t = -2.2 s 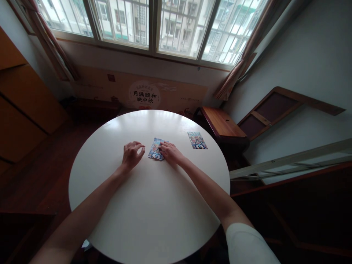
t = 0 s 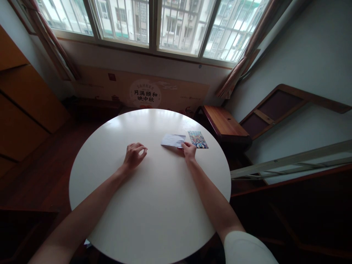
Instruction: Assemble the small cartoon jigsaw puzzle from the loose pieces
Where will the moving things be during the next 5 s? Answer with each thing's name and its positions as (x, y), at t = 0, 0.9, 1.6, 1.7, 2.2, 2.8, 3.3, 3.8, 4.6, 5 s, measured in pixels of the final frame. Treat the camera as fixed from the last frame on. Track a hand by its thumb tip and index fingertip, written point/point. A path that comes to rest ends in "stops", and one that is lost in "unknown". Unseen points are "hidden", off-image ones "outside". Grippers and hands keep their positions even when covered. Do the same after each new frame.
light blue cartoon puzzle card: (173, 141) (175, 138) (181, 140) (181, 139) (184, 139) stops
left hand: (146, 149)/(147, 151) (146, 150)/(148, 152) (151, 158)/(155, 156) (151, 158)/(155, 156) (151, 157)/(154, 156) (151, 157)/(154, 156) (151, 157)/(154, 156) (149, 152)/(149, 143) (152, 157)/(149, 145) unknown
right hand: (181, 143)/(181, 142) (183, 141)/(184, 140) (177, 146)/(177, 141) (175, 146)/(176, 142) (175, 145)/(180, 139) (190, 142)/(195, 139) (181, 144)/(183, 141) (167, 150)/(170, 140) (163, 154)/(167, 143) unknown

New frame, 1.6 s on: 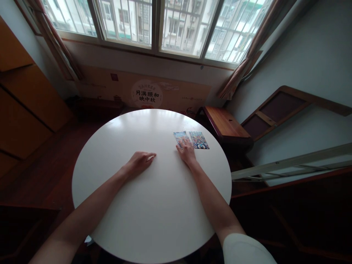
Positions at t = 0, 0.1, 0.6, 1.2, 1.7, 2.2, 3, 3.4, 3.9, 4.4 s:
left hand: (153, 158)/(157, 156) (152, 158)/(156, 156) (152, 157)/(156, 156) (152, 157)/(156, 156) (152, 157)/(155, 156) (151, 152)/(150, 143) (154, 157)/(150, 145) unknown
right hand: (178, 146)/(178, 141) (176, 146)/(177, 142) (176, 146)/(181, 139) (191, 143)/(196, 140) (182, 144)/(184, 141) (168, 150)/(172, 141) (164, 154)/(168, 143) unknown

